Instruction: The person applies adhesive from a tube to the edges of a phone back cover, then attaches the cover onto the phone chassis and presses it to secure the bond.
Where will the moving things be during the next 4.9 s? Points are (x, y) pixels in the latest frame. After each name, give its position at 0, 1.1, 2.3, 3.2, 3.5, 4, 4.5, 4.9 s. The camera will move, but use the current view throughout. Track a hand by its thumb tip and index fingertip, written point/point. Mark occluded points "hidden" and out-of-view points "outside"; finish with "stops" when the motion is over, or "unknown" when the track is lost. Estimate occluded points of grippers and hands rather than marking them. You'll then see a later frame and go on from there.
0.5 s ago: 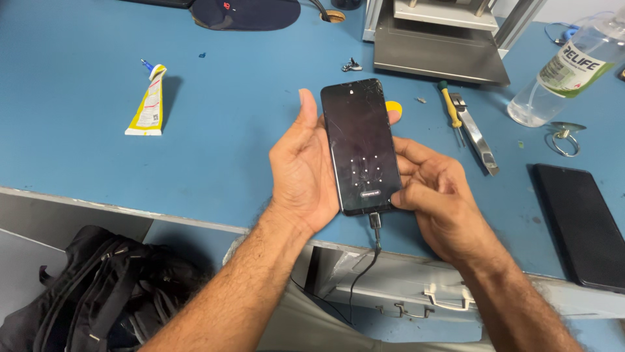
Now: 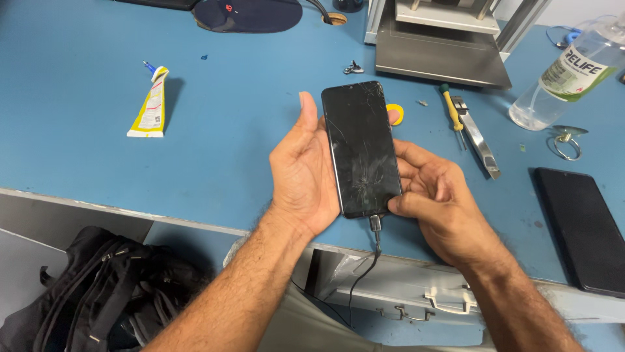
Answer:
blue Samsung phone with charging cable attached: (361, 150) (359, 152) (359, 154) (364, 153) (361, 157) (377, 142) (381, 141) (391, 133)
left hand: (295, 92)/(376, 98) (301, 99)/(373, 103) (314, 109)/(368, 109) (325, 109)/(356, 110) (344, 121)/(356, 116) (342, 116)/(343, 94) (354, 118)/(358, 113) (323, 93)/(331, 93)
right hand: (396, 206)/(370, 145) (391, 185)/(389, 132) (394, 188)/(371, 143) (376, 190)/(390, 132) (348, 210)/(389, 128) (395, 171)/(395, 147) (392, 158)/(387, 129) (451, 123)/(412, 152)

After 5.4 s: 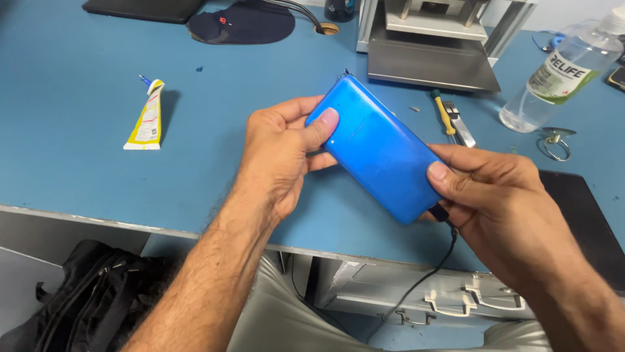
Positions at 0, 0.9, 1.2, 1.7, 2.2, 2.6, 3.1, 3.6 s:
blue Samsung phone with charging cable attached: (379, 149) (381, 172) (360, 137) (381, 182) (377, 186) stops
left hand: (336, 113)/(344, 103) (365, 121)/(369, 96) (347, 82)/(332, 76) (315, 120)/(325, 140) (350, 178)/(320, 130) (344, 163)/(323, 122) (310, 120)/(318, 152) (305, 117)/(321, 155)
right hand: (437, 165)/(406, 156) (400, 86)/(402, 163) (352, 166)/(372, 129) (384, 168)/(389, 168) (444, 171)/(437, 164) (433, 195)/(415, 188) (451, 183)/(448, 181) (524, 175)/(500, 182)

